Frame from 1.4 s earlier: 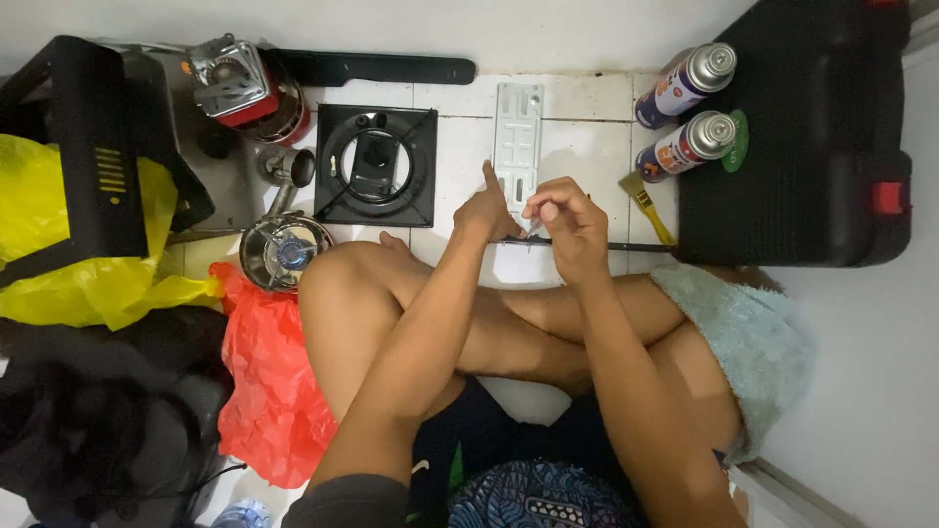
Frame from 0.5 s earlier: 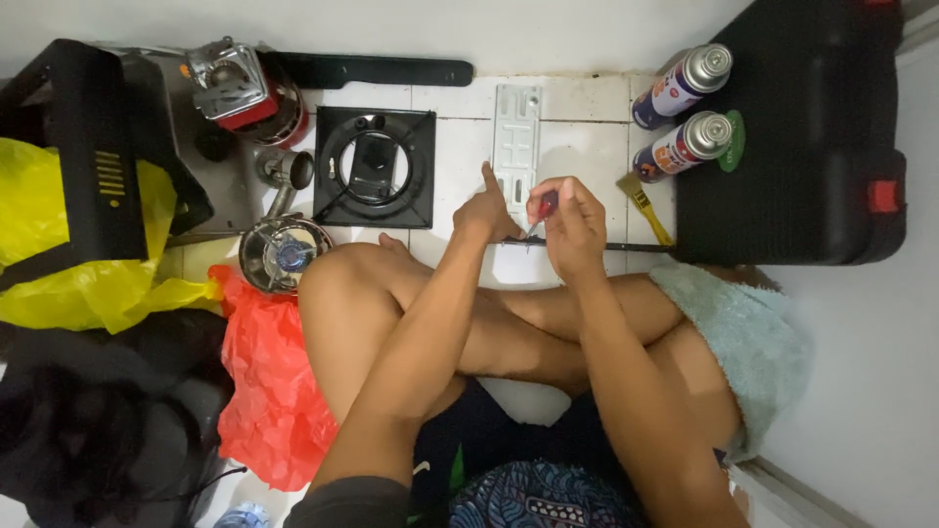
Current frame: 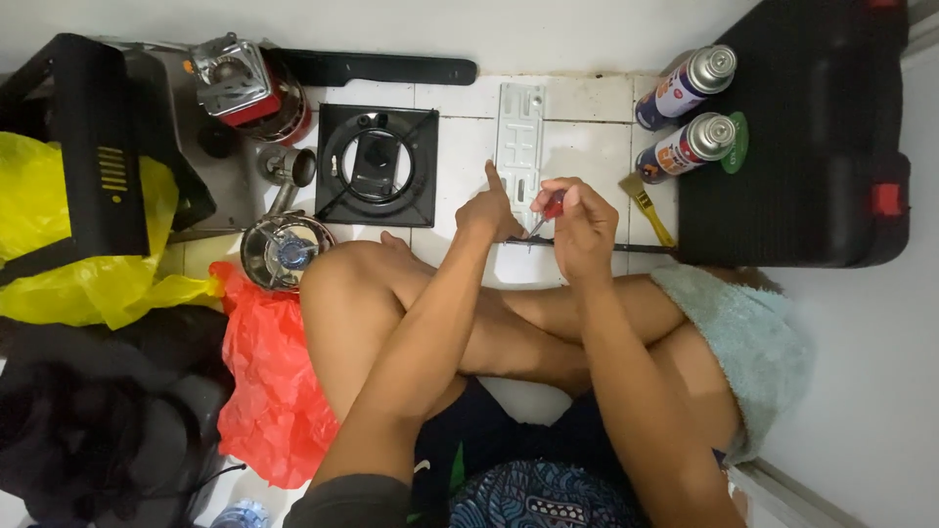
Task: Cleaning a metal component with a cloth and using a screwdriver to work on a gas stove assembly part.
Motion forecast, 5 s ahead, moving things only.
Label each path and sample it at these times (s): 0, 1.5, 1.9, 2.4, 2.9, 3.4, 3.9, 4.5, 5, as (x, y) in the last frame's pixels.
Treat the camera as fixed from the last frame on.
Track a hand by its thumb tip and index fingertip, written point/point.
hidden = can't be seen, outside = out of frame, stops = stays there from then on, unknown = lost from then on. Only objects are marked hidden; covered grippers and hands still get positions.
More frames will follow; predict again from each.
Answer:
red-handled screwdriver: (549, 211) (553, 204) (554, 206) (559, 205) (555, 206) (563, 208) (569, 208) (583, 207) (618, 248)
left hand: (520, 229)/(484, 164) (515, 231)/(485, 163) (516, 231)/(487, 162) (519, 232)/(486, 161) (516, 233)/(486, 163) (515, 233)/(486, 163) (516, 221)/(484, 161) (519, 199)/(525, 194) (537, 200)/(534, 225)
right hand: (574, 189)/(548, 187) (586, 184)/(558, 176) (563, 190)/(571, 183) (605, 181)/(574, 172) (579, 188)/(557, 184) (603, 184)/(584, 182) (613, 184)/(594, 182) (640, 185)/(615, 182) (713, 238)/(673, 237)

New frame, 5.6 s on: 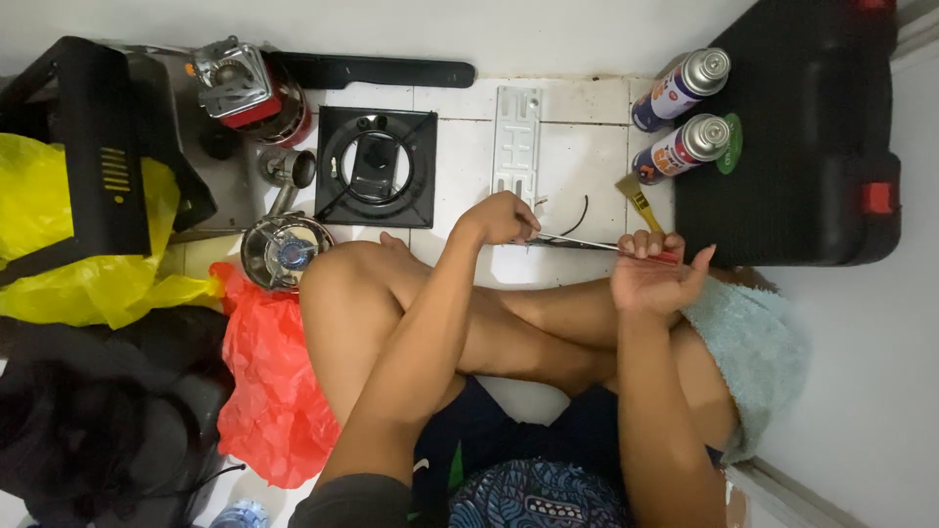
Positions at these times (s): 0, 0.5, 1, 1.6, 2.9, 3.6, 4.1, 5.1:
red-handled screwdriver: (616, 248) (601, 269) (583, 293) (583, 289) (560, 285) (559, 239) (551, 233) (530, 238)
left hand: (530, 234)/(534, 230) (521, 218)/(527, 213) (440, 169)/(436, 165) (404, 173)/(403, 175) (489, 229)/(479, 225) (499, 229)/(487, 232) (501, 228)/(489, 232) unknown
right hand: (714, 248)/(673, 245) (675, 251)/(653, 261) (624, 261)/(617, 269) (631, 258)/(618, 259) (585, 272)/(575, 268) (574, 231)/(573, 227) (557, 222)/(554, 220) (527, 233)/(534, 222)

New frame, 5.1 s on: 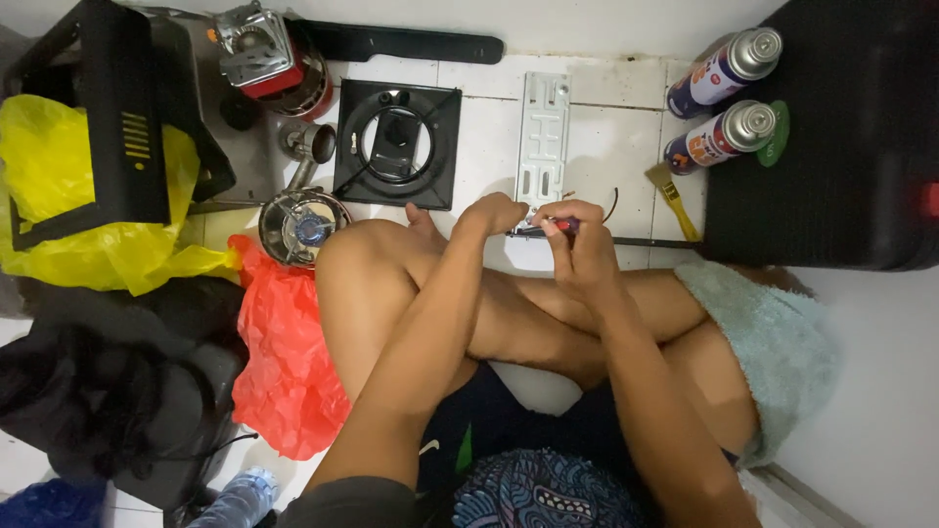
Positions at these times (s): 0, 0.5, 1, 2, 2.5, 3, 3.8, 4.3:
red-handled screwdriver: (555, 224) (543, 214) (536, 215) (533, 215) (531, 217) (529, 213) (537, 212) (549, 210)
right hand: (552, 219)/(560, 207) (554, 208)/(551, 212) (553, 188)/(541, 212) (545, 194)/(535, 220) (533, 200)/(523, 208) (542, 191)/(528, 182) (539, 197)/(548, 188) (540, 195)/(570, 205)

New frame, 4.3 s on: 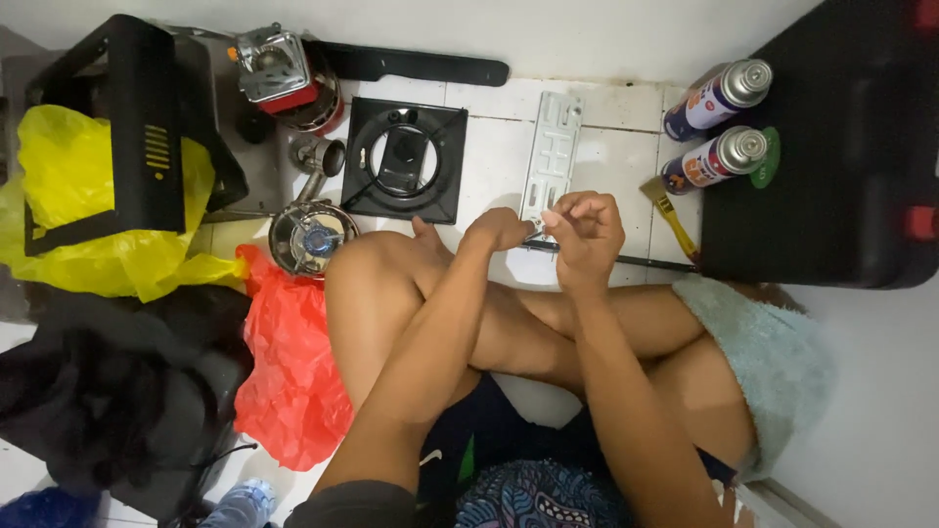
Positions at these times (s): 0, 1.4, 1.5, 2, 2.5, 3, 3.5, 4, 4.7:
right hand: (546, 209)/(575, 219) (561, 205)/(566, 212) (560, 202)/(562, 210) (590, 198)/(562, 208) (531, 200)/(547, 242) (575, 187)/(543, 223) (522, 200)/(546, 198) (520, 213)/(542, 212) (558, 210)/(555, 203)

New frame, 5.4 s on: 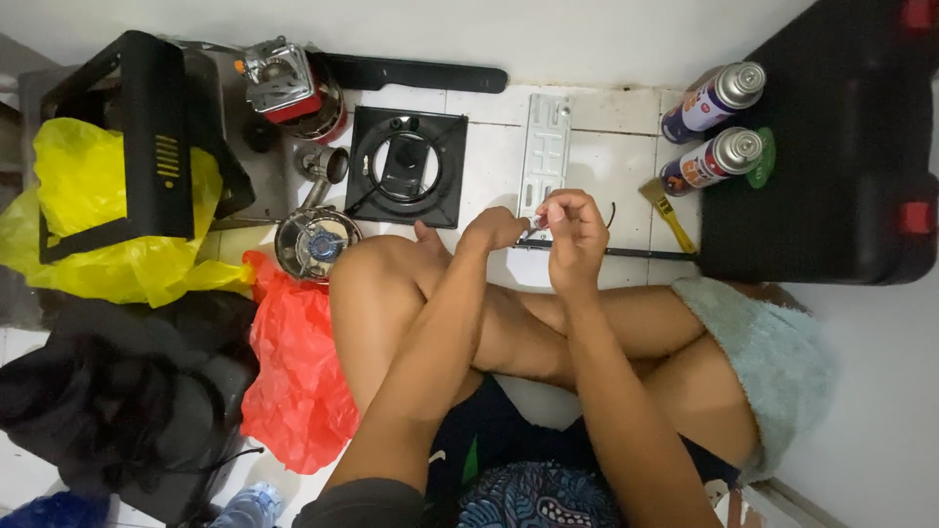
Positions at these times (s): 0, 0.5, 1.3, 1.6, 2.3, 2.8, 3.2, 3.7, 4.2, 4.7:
right hand: (554, 204)/(547, 207) (571, 200)/(554, 198) (552, 204)/(544, 206) (543, 210)/(546, 213) (557, 206)/(561, 211) (595, 198)/(548, 219) (556, 203)/(551, 207) (564, 201)/(571, 198) (560, 202)/(569, 197) (577, 201)/(577, 196)

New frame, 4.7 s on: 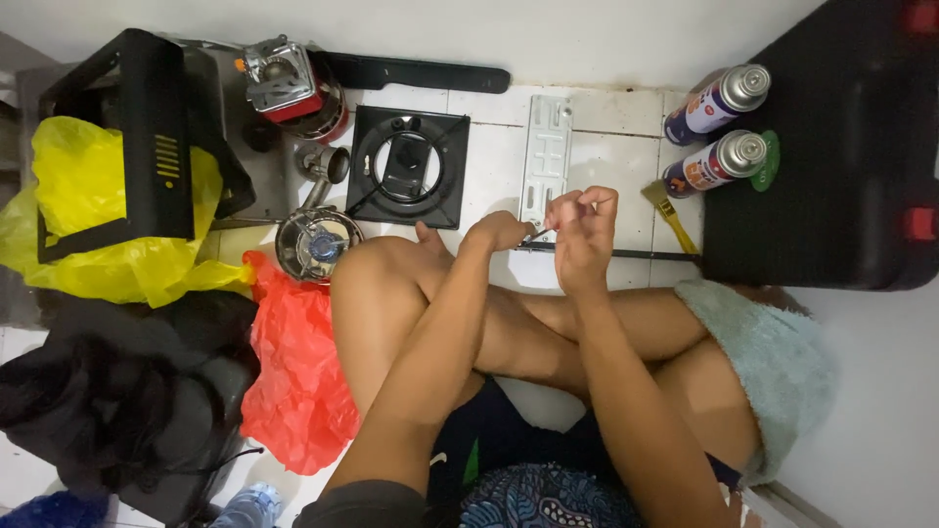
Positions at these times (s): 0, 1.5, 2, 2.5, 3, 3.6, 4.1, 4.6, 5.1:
red-handled screwdriver: (558, 220) (564, 215) (568, 212) (595, 227) (642, 244) (635, 247) (625, 243) (638, 238) (604, 212)
left hand: (534, 231)/(514, 235) (532, 231)/(512, 235) (532, 230)/(513, 237) (530, 229)/(510, 233) (511, 231)/(501, 241) (544, 224)/(539, 228) (545, 238)/(548, 236) (471, 176)/(471, 171) (438, 175)/(436, 182)
right hand: (579, 202)/(579, 198) (606, 199)/(596, 189) (559, 198)/(576, 189) (618, 216)/(631, 204) (693, 241)/(696, 238) (692, 252)/(689, 255) (684, 246)/(685, 244) (695, 243)/(696, 247) (618, 228)/(633, 224)

